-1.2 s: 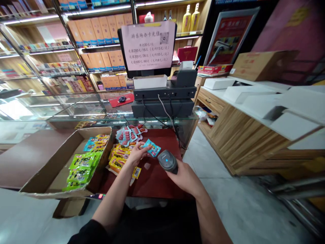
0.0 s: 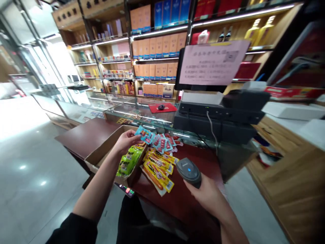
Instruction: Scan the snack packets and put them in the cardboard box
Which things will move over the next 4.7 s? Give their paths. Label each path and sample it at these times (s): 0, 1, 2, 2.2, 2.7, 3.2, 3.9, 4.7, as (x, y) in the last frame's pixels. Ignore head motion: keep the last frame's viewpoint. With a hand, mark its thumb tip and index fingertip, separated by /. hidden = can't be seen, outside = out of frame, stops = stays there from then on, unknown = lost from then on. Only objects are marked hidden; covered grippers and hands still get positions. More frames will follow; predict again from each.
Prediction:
gray handheld barcode scanner: (189, 171) (172, 163) (206, 180) (203, 174) (204, 174) (175, 161) (161, 156) (189, 166)
small blue snack packet: (145, 135) (127, 140) hidden hidden hidden hidden hidden hidden
small blue snack packet: hidden hidden (170, 149) (177, 154) (181, 156) (142, 132) (129, 140) hidden
left hand: (142, 137)/(136, 137) (128, 136)/(125, 134) (173, 148)/(169, 146) (177, 152)/(171, 150) (180, 154)/(174, 152) (141, 130)/(138, 130) (130, 138)/(126, 138) (162, 139)/(160, 136)
right hand: (186, 179)/(185, 173) (169, 170)/(169, 164) (203, 188)/(201, 184) (200, 183)/(198, 180) (200, 182)/(199, 178) (171, 168)/(171, 164) (156, 162)/(158, 159) (186, 173)/(185, 169)

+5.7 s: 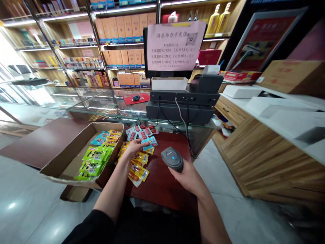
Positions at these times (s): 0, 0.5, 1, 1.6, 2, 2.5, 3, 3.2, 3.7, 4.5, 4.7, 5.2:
gray handheld barcode scanner: (172, 159) (172, 159) (165, 144) (145, 128) (155, 134) (160, 136) (157, 144) (159, 145) (160, 144) (124, 137) (125, 136) (139, 132)
small blue snack packet: (149, 143) (154, 147) (128, 121) (101, 137) hidden hidden hidden hidden hidden hidden hidden hidden
small blue snack packet: hidden hidden hidden hidden hidden (139, 132) (143, 138) (143, 137) (144, 137) (97, 132) (100, 136) hidden
left hand: (149, 143)/(147, 143) (155, 148)/(151, 147) (126, 123)/(124, 123) (103, 135)/(101, 133) (127, 128)/(127, 127) (146, 141)/(143, 130) (142, 136)/(141, 138) (143, 136)/(141, 139) (143, 135)/(142, 138) (97, 133)/(91, 133) (97, 137)/(94, 136) (113, 127)/(110, 128)
right hand: (171, 167)/(169, 160) (170, 167)/(169, 160) (163, 151)/(163, 145) (143, 133)/(145, 132) (152, 139)/(154, 136) (159, 142)/(160, 138) (153, 149)/(155, 148) (155, 150)/(156, 151) (156, 150)/(157, 153) (120, 141)/(123, 141) (121, 141)/(124, 140) (137, 137)/(139, 139)

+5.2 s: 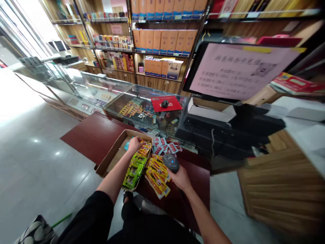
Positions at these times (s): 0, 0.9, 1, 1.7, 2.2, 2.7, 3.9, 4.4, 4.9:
gray handheld barcode scanner: (171, 162) (207, 179) (206, 178) (194, 176) (190, 174) (168, 164) (185, 168) hidden hidden
small blue snack packet: hidden (174, 148) (174, 149) (178, 160) (173, 157) (132, 144) hidden hidden hidden
left hand: (145, 143)/(141, 142) (177, 155)/(175, 150) (176, 154)/(175, 151) (177, 158)/(174, 159) (171, 154)/(168, 156) (130, 142)/(129, 142) (161, 148)/(159, 146) (164, 156)/(161, 149) (165, 151)/(164, 147)
right hand: (169, 169)/(169, 167) (205, 184)/(203, 181) (203, 184)/(201, 180) (191, 182)/(191, 179) (187, 181)/(186, 178) (165, 171)/(166, 170) (182, 175)/(182, 173) unknown

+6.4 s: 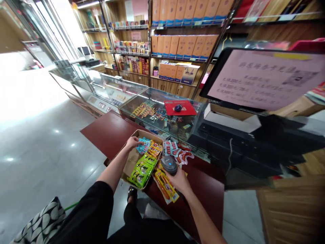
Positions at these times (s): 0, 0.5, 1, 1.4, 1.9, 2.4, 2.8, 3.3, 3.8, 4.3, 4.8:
gray handheld barcode scanner: (169, 165) (166, 163) (188, 172) (198, 175) (202, 177) (204, 178) (184, 162) (162, 155) (167, 157) (192, 165) (208, 176)
small blue snack packet: hidden hidden hidden (169, 146) (184, 160) (190, 162) (165, 146) (144, 143) hidden hidden hidden
left hand: (144, 143)/(139, 142) (143, 145)/(139, 142) (169, 154)/(169, 149) (172, 158)/(171, 148) (185, 161)/(183, 159) (192, 163)/(188, 161) (166, 146)/(164, 146) (145, 142)/(143, 142) (149, 140)/(147, 137) (178, 152)/(177, 149) (180, 156)/(177, 151)
right hand: (167, 171)/(167, 165) (164, 168)/(164, 162) (186, 179)/(186, 176) (196, 182)/(196, 177) (200, 183)/(199, 180) (201, 183)/(200, 181) (181, 168)/(181, 166) (160, 161)/(161, 158) (165, 162)/(166, 160) (190, 171)/(190, 168) (206, 181)/(205, 179)

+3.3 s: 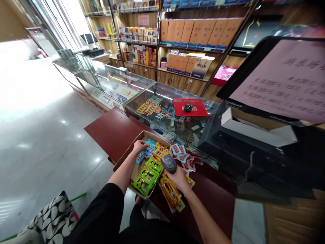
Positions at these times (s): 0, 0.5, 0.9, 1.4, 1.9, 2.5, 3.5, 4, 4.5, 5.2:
gray handheld barcode scanner: (169, 163) (175, 167) (203, 179) (220, 191) (214, 189) (212, 187) (185, 169) (175, 167) (192, 173) (231, 201)
small blue snack packet: hidden hidden hidden (181, 152) (190, 163) (198, 170) (157, 147) (146, 148) hidden hidden
left hand: (150, 146)/(148, 145) (155, 144)/(152, 141) (186, 159)/(185, 155) (187, 163)/(185, 157) (190, 163)/(186, 164) (199, 169)/(193, 168) (158, 145)/(154, 147) (148, 146)/(145, 147) (166, 147)/(165, 147) (187, 156)/(183, 148)
right hand: (167, 170)/(167, 166) (172, 173)/(174, 169) (200, 185)/(200, 181) (218, 197)/(216, 194) (212, 195)/(211, 191) (209, 193)/(207, 190) (183, 176)/(183, 171) (172, 173)/(173, 167) (189, 181)/(189, 175) (228, 208)/(225, 203)

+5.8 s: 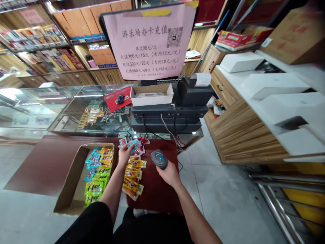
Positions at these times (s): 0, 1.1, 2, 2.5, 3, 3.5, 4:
gray handheld barcode scanner: (159, 159) (152, 170) (115, 177) (146, 174) (161, 175) (154, 175) (151, 178)
small blue snack packet: (133, 144) (136, 160) (90, 162) hidden hidden hidden hidden
small blue snack packet: hidden hidden hidden hidden (127, 144) (126, 147) (136, 157)
left hand: (134, 145)/(133, 144) (134, 163)/(133, 158) (89, 160)/(86, 156) (126, 152)/(126, 146) (132, 153)/(133, 144) (135, 150)/(130, 147) (135, 158)/(136, 153)
right hand: (158, 166)/(158, 163) (151, 177)/(150, 171) (115, 185)/(116, 178) (146, 182)/(146, 176) (160, 182)/(160, 176) (155, 183)/(155, 176) (152, 186)/(150, 178)

